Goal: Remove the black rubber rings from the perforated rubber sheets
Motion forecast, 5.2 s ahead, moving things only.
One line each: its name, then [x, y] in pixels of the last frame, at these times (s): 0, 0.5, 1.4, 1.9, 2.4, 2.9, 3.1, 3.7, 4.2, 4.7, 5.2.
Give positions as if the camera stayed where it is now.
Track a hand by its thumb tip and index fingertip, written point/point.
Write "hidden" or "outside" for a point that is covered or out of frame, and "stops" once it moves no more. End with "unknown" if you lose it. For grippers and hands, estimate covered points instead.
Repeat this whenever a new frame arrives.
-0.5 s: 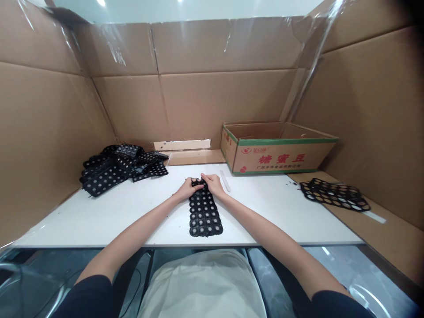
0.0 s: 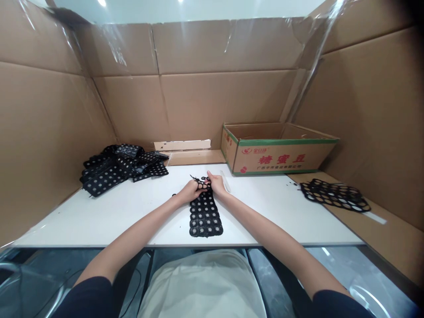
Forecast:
left hand: [207, 191]/[209, 193] [205, 186]/[206, 186] [203, 183]/[204, 181] [204, 185]/[205, 189] [207, 190]/[211, 191] [203, 181]/[201, 180] [201, 178]/[199, 177] [203, 182]/[202, 177] stops
right hand: [208, 170]/[205, 182] [207, 172]/[204, 179] [203, 176]/[204, 175] [206, 171]/[209, 180] [211, 168]/[214, 179] [208, 170]/[208, 172] [201, 177]/[202, 173] [203, 174]/[203, 170] [203, 176]/[203, 174] stops

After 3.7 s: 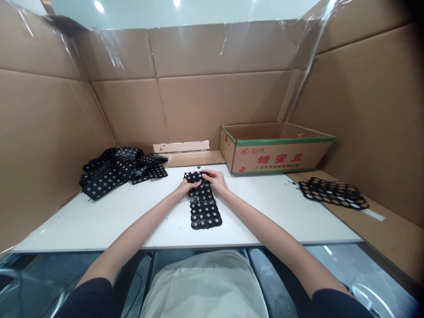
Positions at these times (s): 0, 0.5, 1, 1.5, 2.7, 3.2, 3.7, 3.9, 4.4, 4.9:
left hand: [202, 183]/[201, 178] [203, 184]/[202, 177] [203, 185]/[205, 181] [202, 185]/[203, 180] [201, 193]/[203, 195] [202, 192]/[202, 196] [204, 192]/[203, 194] [205, 188]/[204, 190] [203, 184]/[203, 179] [202, 184]/[203, 182]
right hand: [202, 175]/[202, 171] [202, 177]/[202, 175] [202, 174]/[202, 178] [203, 175]/[203, 176] [208, 170]/[211, 181] [209, 169]/[211, 180] [207, 171]/[206, 180] [206, 171]/[204, 177] [199, 181]/[199, 176] [201, 177]/[200, 175]

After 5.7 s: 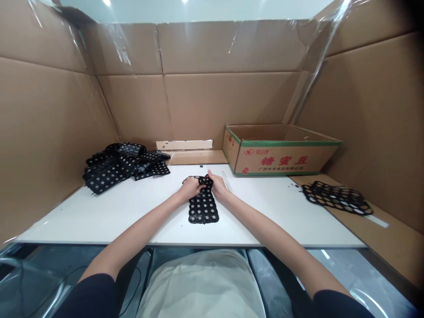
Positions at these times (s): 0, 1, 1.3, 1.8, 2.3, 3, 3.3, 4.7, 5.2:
black perforated rubber sheet: [203, 201] [204, 204] [204, 203] [204, 204] [204, 205] [204, 208] stops
left hand: [206, 186]/[204, 187] [209, 188]/[209, 188] [208, 186]/[208, 180] [206, 182]/[207, 179] [206, 186]/[208, 186] [209, 189]/[208, 191] [209, 188]/[210, 187] [210, 190]/[208, 194] [208, 195]/[209, 188]
right hand: [207, 172]/[206, 177] [210, 169]/[210, 177] [209, 170]/[208, 172] [199, 178]/[198, 174] [201, 180]/[201, 183] [205, 171]/[207, 181] [203, 174]/[205, 181] [208, 169]/[207, 179] [204, 176]/[203, 179]

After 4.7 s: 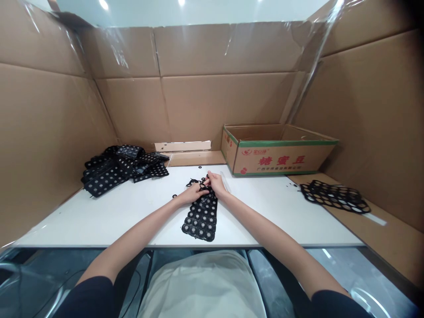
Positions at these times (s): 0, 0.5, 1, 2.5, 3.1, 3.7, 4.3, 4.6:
black perforated rubber sheet: [201, 212] [201, 210] [202, 206] [199, 206] [199, 204] [199, 205] [200, 207] [199, 203]
left hand: [209, 192]/[207, 196] [206, 196]/[207, 189] [207, 189]/[202, 191] [209, 189]/[206, 195] [207, 186]/[204, 189] [207, 187]/[204, 192] [208, 189]/[208, 191] [204, 183]/[205, 182]
right hand: [206, 170]/[205, 180] [202, 177]/[201, 180] [195, 183]/[195, 181] [210, 168]/[207, 179] [202, 175]/[201, 175] [203, 175]/[206, 184] [204, 173]/[205, 181] [205, 173]/[203, 178]

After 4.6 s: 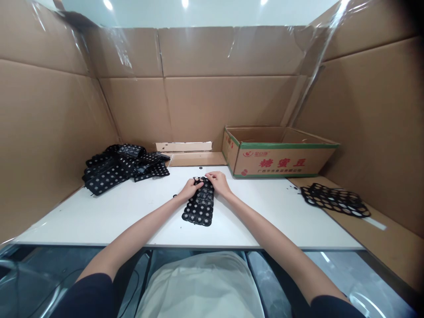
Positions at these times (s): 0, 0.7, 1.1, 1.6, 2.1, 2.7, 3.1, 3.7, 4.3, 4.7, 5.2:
right hand: [206, 174]/[204, 178] [202, 178]/[200, 176] [203, 175]/[203, 185] [208, 172]/[210, 184] [208, 174]/[206, 181] [204, 178]/[203, 178] [205, 177]/[204, 180] [205, 177]/[206, 182] [208, 171]/[208, 176] [203, 182]/[203, 173] [203, 176]/[204, 176]

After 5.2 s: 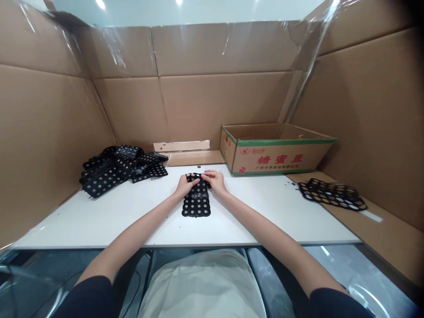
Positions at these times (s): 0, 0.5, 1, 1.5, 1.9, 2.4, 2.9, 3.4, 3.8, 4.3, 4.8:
left hand: [200, 179]/[198, 178] [203, 184]/[205, 186] [206, 189]/[209, 190] [200, 179]/[197, 178] [201, 182]/[199, 180] [206, 189]/[204, 191] [206, 188]/[203, 188] [203, 184]/[199, 181] [204, 184]/[197, 186] [204, 185]/[197, 187] [206, 187]/[195, 189]
right hand: [201, 175]/[202, 175] [206, 170]/[210, 179] [209, 171]/[210, 180] [200, 177]/[201, 172] [202, 174]/[202, 176] [207, 172]/[213, 181] [209, 171]/[205, 179] [199, 179]/[198, 175] [200, 177]/[200, 182] [200, 177]/[203, 183] [202, 174]/[204, 182]

